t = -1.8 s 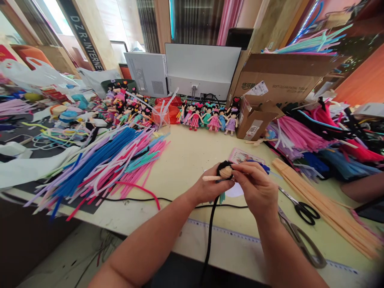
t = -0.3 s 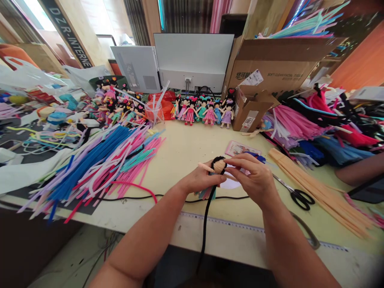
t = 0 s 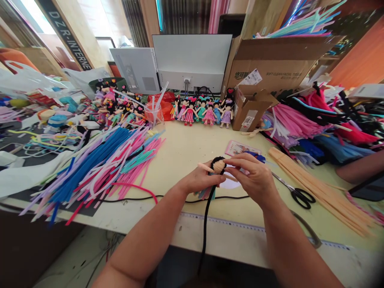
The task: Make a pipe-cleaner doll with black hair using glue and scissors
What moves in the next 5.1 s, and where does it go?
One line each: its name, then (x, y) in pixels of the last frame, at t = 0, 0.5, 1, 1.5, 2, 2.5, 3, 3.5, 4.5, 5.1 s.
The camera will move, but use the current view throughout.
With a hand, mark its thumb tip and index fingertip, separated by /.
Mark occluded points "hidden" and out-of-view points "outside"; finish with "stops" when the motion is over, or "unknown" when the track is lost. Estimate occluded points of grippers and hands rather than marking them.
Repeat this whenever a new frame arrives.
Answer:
pipe-cleaner doll with blue and pink skirt: (214, 174) (214, 174) (212, 175) (211, 174) (187, 170) (181, 167) stops
long black pipe cleaner: (206, 211) (206, 212) (203, 211) (204, 209) (192, 204) (190, 206) (181, 205) (186, 206) (191, 211) (186, 200)
large scissors with gray-brown handles: (302, 223) (302, 223) (302, 223) (302, 223) (302, 223) (302, 223) (293, 217) (288, 214) (255, 184) (256, 176)
left hand: (226, 178)/(226, 172) (226, 179)/(224, 173) (224, 178)/(222, 174) (224, 175)/(221, 176) (202, 156)/(196, 155) (218, 170)/(220, 168) (212, 167)/(212, 168) (220, 171)/(218, 171) (233, 185)/(226, 185) (219, 169)/(215, 169)
right hand: (227, 167)/(222, 162) (225, 166)/(221, 158) (225, 167)/(224, 171) (224, 167)/(222, 170) (224, 167)/(223, 173) (220, 167)/(222, 171) (239, 172)/(236, 169) (291, 223)/(288, 208) (236, 184)/(240, 174) (240, 175)/(237, 169)

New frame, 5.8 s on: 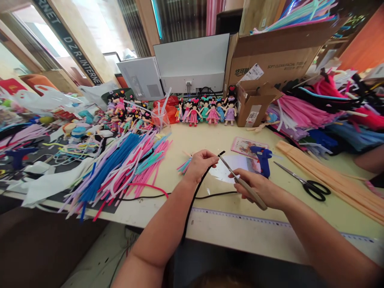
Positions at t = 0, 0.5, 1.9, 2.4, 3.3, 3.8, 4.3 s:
long black pipe cleaner: (194, 194) (194, 196) (196, 199) (202, 202) (200, 197) stops
large scissors with gray-brown handles: (243, 183) (244, 185) (251, 189) (251, 176) (265, 196) (258, 190) (257, 188)
left hand: (221, 158)/(216, 160) (224, 162)/(219, 162) (226, 166)/(221, 164) (238, 181)/(229, 176) (223, 172)/(225, 172) stops
right hand: (235, 184)/(231, 180) (236, 185)/(232, 181) (241, 190)/(236, 185) (236, 181)/(235, 169) (256, 197)/(247, 191) (242, 194)/(239, 191) (242, 191)/(239, 190)

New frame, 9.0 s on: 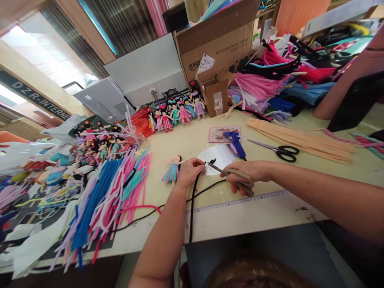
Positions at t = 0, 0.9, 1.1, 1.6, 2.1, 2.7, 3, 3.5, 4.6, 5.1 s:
long black pipe cleaner: (193, 198) (192, 196) (193, 196) (195, 196) (196, 195) (197, 195) (196, 196) (197, 196) (196, 196) (188, 192)
left hand: (205, 167)/(204, 166) (207, 169)/(209, 171) (208, 169)/(209, 170) (209, 171)/(211, 171) (209, 171)/(210, 169) (209, 171)/(210, 170) (209, 171)/(210, 170) (209, 170)/(210, 169) (208, 172)/(208, 173) (201, 168)/(204, 168)

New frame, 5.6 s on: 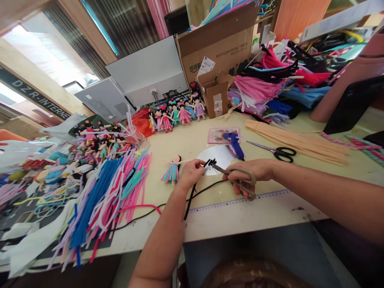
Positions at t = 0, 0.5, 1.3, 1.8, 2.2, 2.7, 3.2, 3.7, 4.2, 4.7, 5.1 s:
long black pipe cleaner: (193, 189) (195, 192) (196, 193) (197, 192) (197, 192) (198, 192) (203, 196) (203, 199) (167, 199) (152, 200) (142, 200)
large scissors with gray-brown handles: (233, 175) (239, 175) (236, 179) (235, 179) (235, 179) (236, 180) (236, 180) (235, 180) (238, 183) (276, 180) (285, 158)
left hand: (201, 169)/(206, 165) (207, 171)/(208, 169) (209, 172)/(208, 172) (209, 173)/(208, 172) (209, 172)/(208, 172) (209, 172)/(210, 172) (208, 173)/(210, 174) (206, 174)/(209, 175) (180, 171)/(180, 172) (162, 168)/(161, 166) (214, 170)/(208, 162)
right hand: (227, 182)/(224, 181) (233, 180)/(229, 178) (230, 187)/(227, 186) (232, 187)/(227, 185) (231, 187)/(227, 184) (233, 187)/(228, 185) (233, 187)/(229, 186) (231, 187)/(227, 185) (236, 193)/(230, 190) (271, 180)/(269, 173) (294, 169)/(296, 165)

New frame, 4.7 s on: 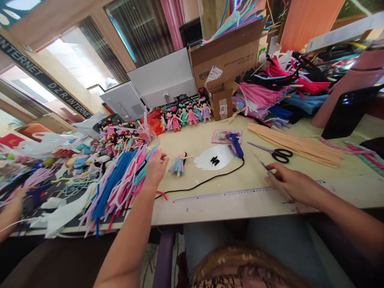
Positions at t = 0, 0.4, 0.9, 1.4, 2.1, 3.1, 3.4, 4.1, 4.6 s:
long black pipe cleaner: (160, 185) (151, 186) stops
large scissors with gray-brown handles: (273, 178) (284, 160) (294, 164) stops
left hand: (170, 160)/(170, 159) (216, 166)/(211, 159) (213, 163)/(214, 163) (213, 159)/(213, 159) (207, 163)/(212, 162) stops
right hand: (265, 176)/(266, 171) (288, 167)/(292, 166) (252, 161)/(247, 159) (214, 155)/(212, 156) (214, 162)/(211, 163) (215, 163)/(212, 162) stops

